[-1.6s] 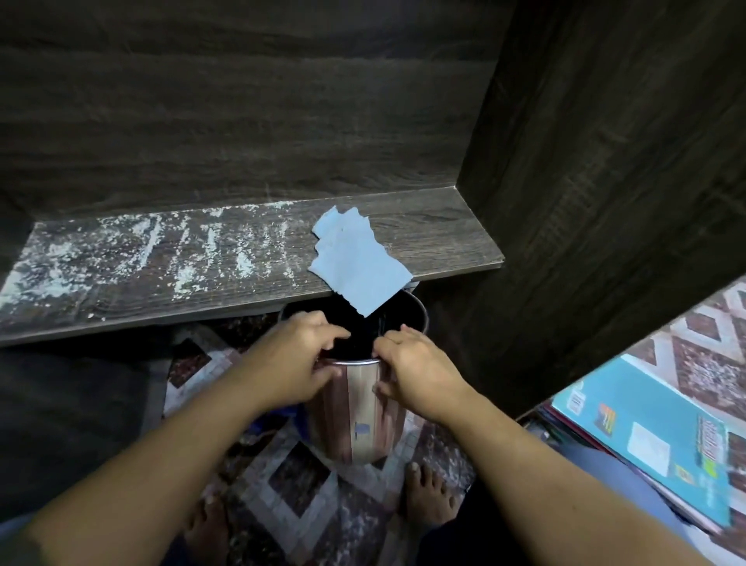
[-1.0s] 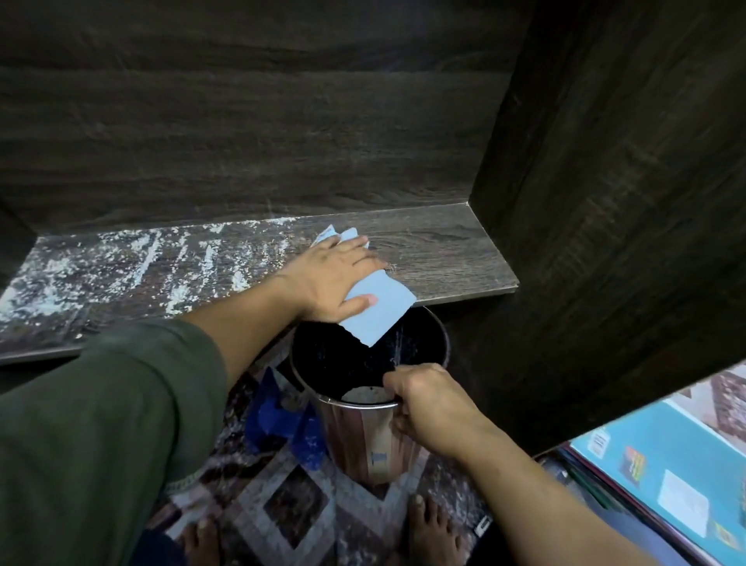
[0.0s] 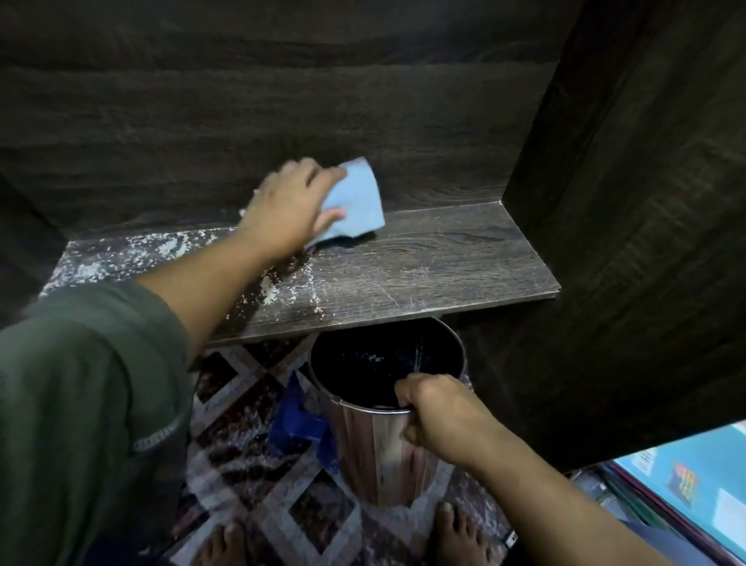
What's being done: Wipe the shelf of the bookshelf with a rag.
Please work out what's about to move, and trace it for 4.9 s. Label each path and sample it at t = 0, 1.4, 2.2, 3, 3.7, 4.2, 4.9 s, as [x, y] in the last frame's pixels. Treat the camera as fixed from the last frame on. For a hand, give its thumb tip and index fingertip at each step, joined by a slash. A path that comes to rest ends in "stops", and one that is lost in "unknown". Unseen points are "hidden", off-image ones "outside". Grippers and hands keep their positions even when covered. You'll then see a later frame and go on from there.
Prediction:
light blue rag: [344, 204] [369, 277] [366, 276] [332, 297] [77, 323] [68, 330] [33, 335]
wood-patterned trash bin: [387, 405] [387, 408] [387, 415] [379, 422] [356, 421] [318, 478] [285, 432]
left hand: [338, 213]/[336, 172] [369, 293]/[365, 264] [364, 275]/[350, 245] [329, 304]/[309, 267] [88, 314]/[49, 307] [83, 318]/[42, 313] [48, 325]/[0, 320]
right hand: [404, 428]/[401, 408] [406, 428]/[398, 415] [409, 433]/[404, 428] [398, 435]/[384, 423] [385, 479]/[366, 464] [329, 498]/[310, 479] [304, 490]/[286, 473]

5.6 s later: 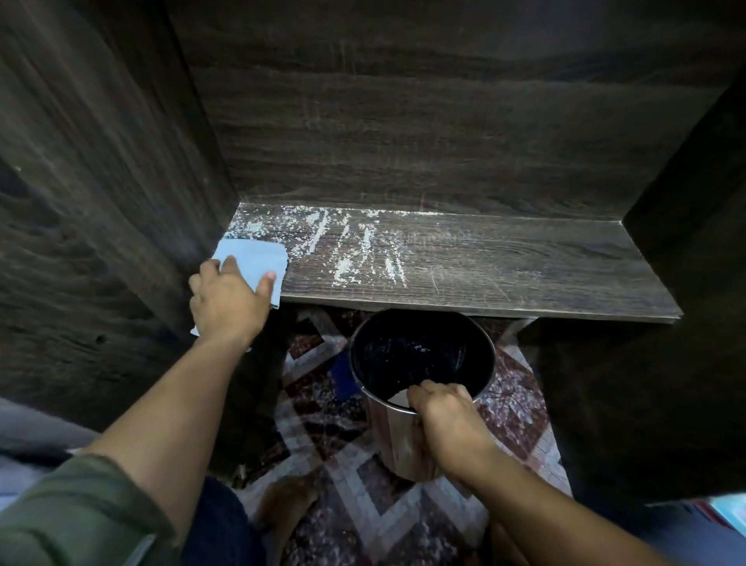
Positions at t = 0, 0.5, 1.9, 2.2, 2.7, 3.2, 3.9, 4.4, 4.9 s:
light blue rag: [247, 271] [338, 253] [438, 261] [437, 270] [441, 275] [447, 292] [257, 221] [236, 249] [324, 251]
wood-patterned trash bin: [420, 391] [442, 390] [441, 391] [446, 389] [445, 393] [453, 397] [438, 392] [437, 395] [433, 398]
left hand: [267, 269]/[228, 260] [339, 258]/[317, 235] [430, 275]/[432, 247] [439, 281]/[439, 261] [440, 282]/[441, 258] [451, 301]/[450, 273] [266, 235]/[251, 216] [245, 255]/[216, 252] [333, 256]/[310, 253]
right hand: [428, 444]/[416, 421] [446, 414]/[438, 410] [454, 441]/[446, 416] [456, 433]/[453, 411] [466, 440]/[453, 417] [470, 417]/[455, 405] [447, 404]/[434, 398] [443, 419]/[435, 403] [441, 422]/[427, 405]

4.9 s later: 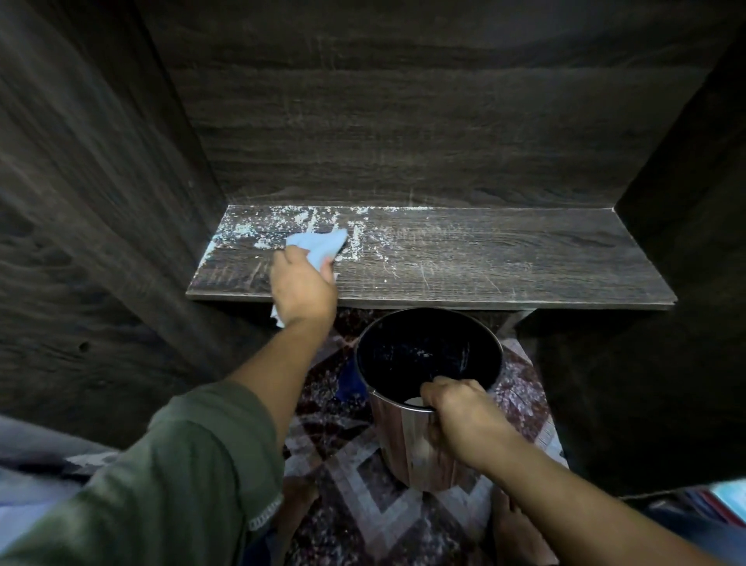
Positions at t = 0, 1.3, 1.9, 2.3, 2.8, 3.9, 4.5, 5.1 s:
light blue rag: [312, 251] [424, 276] [412, 255] [437, 300] [422, 281] [396, 238] [420, 219] [373, 236]
wood-patterned trash bin: [427, 394] [439, 390] [440, 389] [449, 393] [447, 392] [445, 385] [462, 380] [458, 382]
left hand: [321, 255]/[298, 253] [428, 292]/[422, 272] [419, 265]/[410, 244] [430, 308]/[434, 286] [416, 298]/[417, 270] [398, 247]/[394, 229] [433, 216]/[427, 200] [406, 225]/[413, 215]
right hand: [435, 419]/[421, 402] [454, 411]/[441, 398] [459, 409]/[442, 394] [465, 410]/[450, 395] [466, 404]/[448, 394] [459, 402]/[446, 391] [466, 397]/[455, 384] [468, 393]/[454, 382]

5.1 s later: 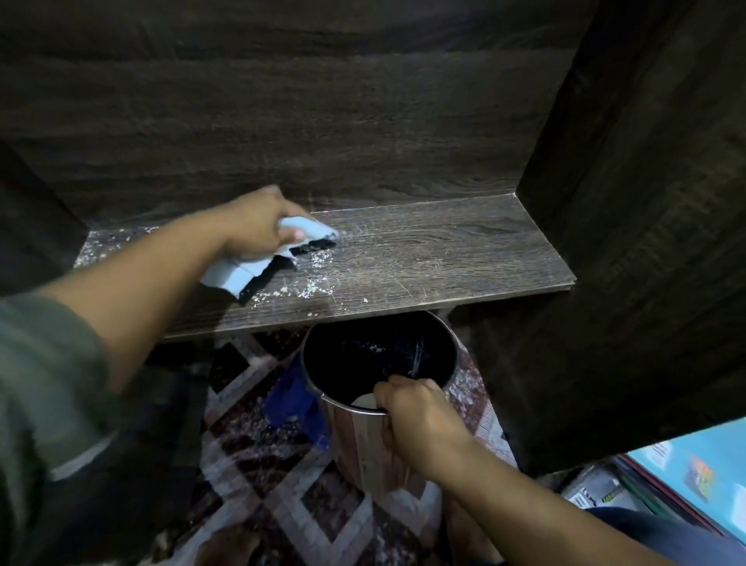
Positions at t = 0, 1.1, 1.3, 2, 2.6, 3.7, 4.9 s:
light blue rag: [268, 250] [320, 239] [333, 249] [314, 248] [356, 312] [43, 291] [54, 285]
wood-patterned trash bin: [378, 399] [385, 398] [385, 399] [378, 408] [387, 418] [353, 406] [353, 411]
left hand: [302, 234]/[311, 222] [333, 246]/[332, 225] [346, 260]/[349, 238] [316, 254]/[312, 226] [346, 335]/[358, 304] [60, 297]/[44, 276] [85, 280]/[45, 266]
right hand: [389, 409]/[374, 399] [402, 423]/[391, 413] [404, 443]/[393, 422] [399, 420]/[384, 412] [407, 425]/[387, 411] [363, 417]/[352, 409] [368, 437]/[365, 425]

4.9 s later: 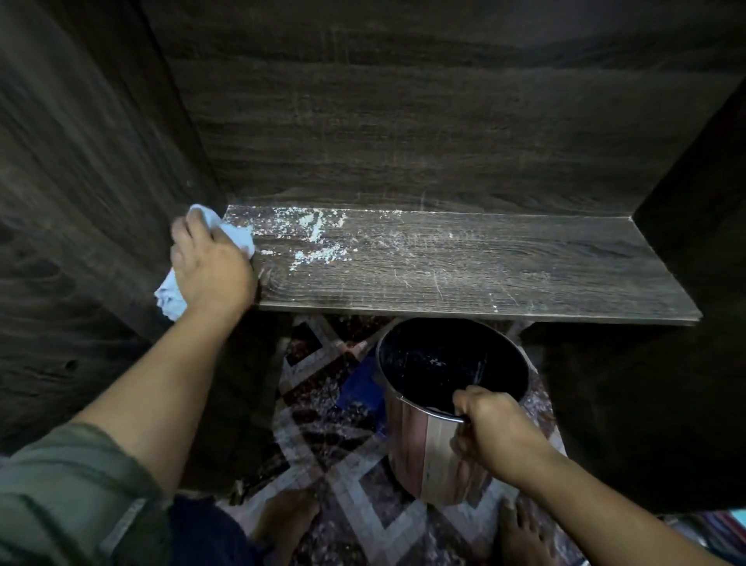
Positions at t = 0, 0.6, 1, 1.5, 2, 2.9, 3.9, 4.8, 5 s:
light blue rag: [210, 247] [316, 259] [342, 244] [427, 235] [451, 277] [449, 282] [264, 241] [312, 251] [376, 273]
wood-patterned trash bin: [449, 406] [446, 409] [456, 406] [467, 406] [475, 410] [466, 411] [441, 410] [440, 402] [443, 403]
left hand: [233, 246]/[204, 230] [327, 260]/[311, 238] [360, 256]/[344, 229] [422, 246]/[427, 221] [450, 295]/[454, 276] [451, 310]/[450, 282] [274, 258]/[266, 232] [322, 257]/[307, 244] [383, 289]/[376, 274]
right hand: [460, 433]/[461, 421] [455, 437]/[456, 422] [466, 430]/[464, 418] [475, 430]/[472, 415] [487, 428]/[478, 412] [482, 430]/[473, 410] [453, 417]/[438, 401] [449, 397]/[439, 385] [453, 399]/[441, 385]

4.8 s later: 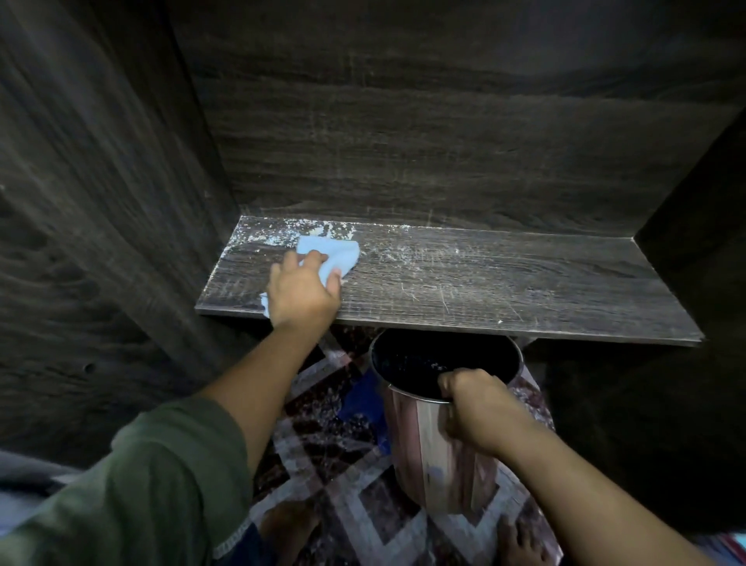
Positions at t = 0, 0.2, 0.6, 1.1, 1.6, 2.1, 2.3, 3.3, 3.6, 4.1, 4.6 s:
light blue rag: [322, 261] [384, 285] [223, 252] [305, 266] [358, 257] [460, 319] [436, 262] [405, 217] [407, 228] [468, 288] [434, 233]
wood-patterned trash bin: [444, 414] [447, 416] [449, 416] [450, 416] [459, 414] [469, 414] [478, 415] [466, 407] [468, 414] [470, 414] [477, 412]
left hand: [331, 268]/[316, 255] [390, 301]/[383, 286] [242, 259]/[228, 246] [323, 270]/[299, 261] [370, 268]/[358, 245] [452, 327]/[463, 302] [435, 275]/[436, 247] [416, 235]/[419, 211] [438, 235]/[433, 217] [473, 294]/[469, 270] [440, 239]/[439, 217]
right hand: [454, 409]/[443, 397] [457, 412]/[445, 398] [462, 417]/[451, 408] [461, 416]/[455, 410] [473, 412]/[470, 406] [484, 421]/[476, 412] [491, 424]/[484, 413] [485, 415]/[470, 402] [486, 424]/[474, 411] [490, 423]/[479, 417] [493, 416]/[486, 410]

